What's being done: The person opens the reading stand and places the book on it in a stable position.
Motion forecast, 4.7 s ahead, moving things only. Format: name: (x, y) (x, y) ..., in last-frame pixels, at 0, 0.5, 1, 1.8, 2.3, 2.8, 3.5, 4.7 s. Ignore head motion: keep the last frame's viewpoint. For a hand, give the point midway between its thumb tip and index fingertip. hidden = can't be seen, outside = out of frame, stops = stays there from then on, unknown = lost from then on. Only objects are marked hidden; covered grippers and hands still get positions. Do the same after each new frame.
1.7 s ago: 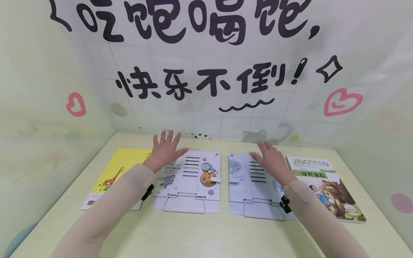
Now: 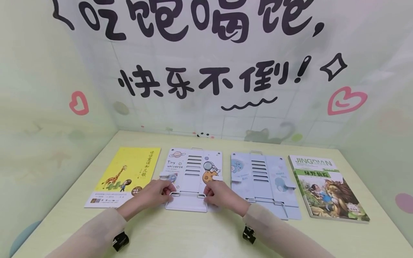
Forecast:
left hand: (168, 196) (166, 197) (164, 204) (157, 159) (160, 164) (161, 164) (158, 159) (194, 132)
right hand: (199, 198) (199, 200) (199, 205) (217, 165) (217, 167) (216, 167) (216, 164) (218, 164)

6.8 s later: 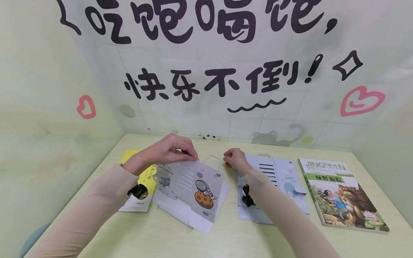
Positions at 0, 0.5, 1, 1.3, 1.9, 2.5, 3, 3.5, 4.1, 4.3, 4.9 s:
white astronaut-print reading stand: (189, 188) (187, 192) (187, 193) (189, 192) (189, 177) (189, 172) (189, 172) (193, 172) stops
left hand: (189, 160) (186, 167) (188, 166) (189, 164) (183, 147) (180, 141) (181, 141) (189, 142) (195, 143) stops
right hand: (218, 158) (217, 165) (219, 167) (223, 164) (236, 164) (224, 170) (212, 180) (210, 182) (210, 182) (210, 182) (207, 182)

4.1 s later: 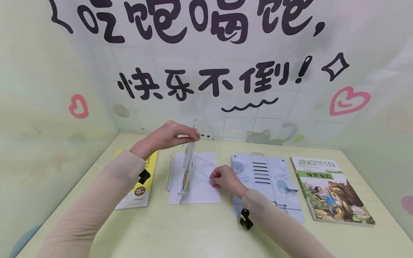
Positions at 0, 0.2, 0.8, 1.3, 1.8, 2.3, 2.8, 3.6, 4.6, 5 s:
white astronaut-print reading stand: (190, 171) (190, 172) (188, 172) (190, 172) (191, 172) (190, 172) (191, 169) (192, 169) (191, 163) (189, 159)
left hand: (190, 142) (191, 142) (192, 144) (198, 146) (200, 146) (200, 144) (190, 127) (189, 135) (159, 144) (154, 146)
right hand: (205, 181) (205, 181) (201, 181) (201, 181) (201, 182) (199, 183) (186, 187) (191, 185) (216, 160) (215, 153)

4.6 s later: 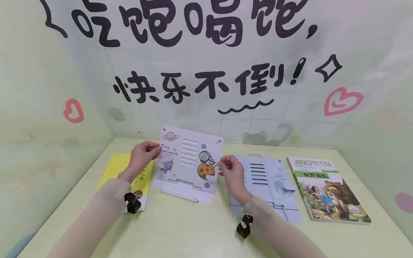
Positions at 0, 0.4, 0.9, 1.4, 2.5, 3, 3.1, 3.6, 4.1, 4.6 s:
yellow giraffe-cover book: (123, 182) (123, 182) (123, 182) (123, 182) (123, 182) (121, 182) (120, 182) (122, 176) (119, 175) (140, 162)
left hand: (156, 147) (151, 149) (151, 148) (152, 148) (93, 176) (93, 180) (94, 180) (88, 172) (88, 170) (108, 153)
right hand: (214, 162) (212, 155) (212, 151) (212, 151) (142, 195) (139, 194) (140, 194) (140, 195) (138, 186) (159, 159)

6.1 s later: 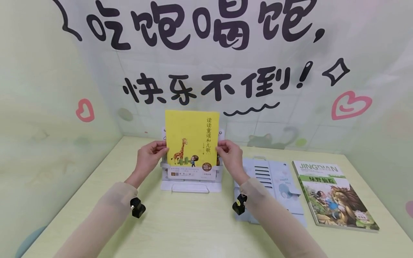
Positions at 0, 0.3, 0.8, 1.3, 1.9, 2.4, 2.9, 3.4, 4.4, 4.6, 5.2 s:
left hand: (163, 146) (163, 150) (162, 153) (161, 154) (165, 144) (204, 157) (238, 194) (246, 207) (246, 210) stops
right hand: (211, 146) (210, 149) (209, 152) (211, 151) (234, 147) (268, 164) (285, 193) (283, 210) (281, 211) (281, 211) (285, 212)

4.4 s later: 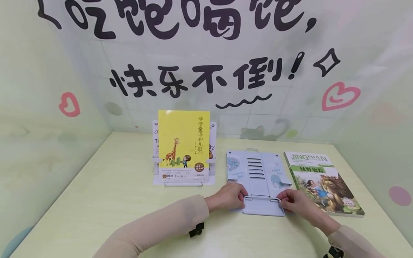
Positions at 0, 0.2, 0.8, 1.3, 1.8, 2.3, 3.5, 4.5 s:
left hand: (239, 203) (239, 202) (240, 203) (241, 206) (238, 182) (225, 167) (224, 170) (225, 165)
right hand: (272, 202) (273, 202) (276, 203) (279, 209) (287, 184) (282, 173) (279, 173) (282, 169)

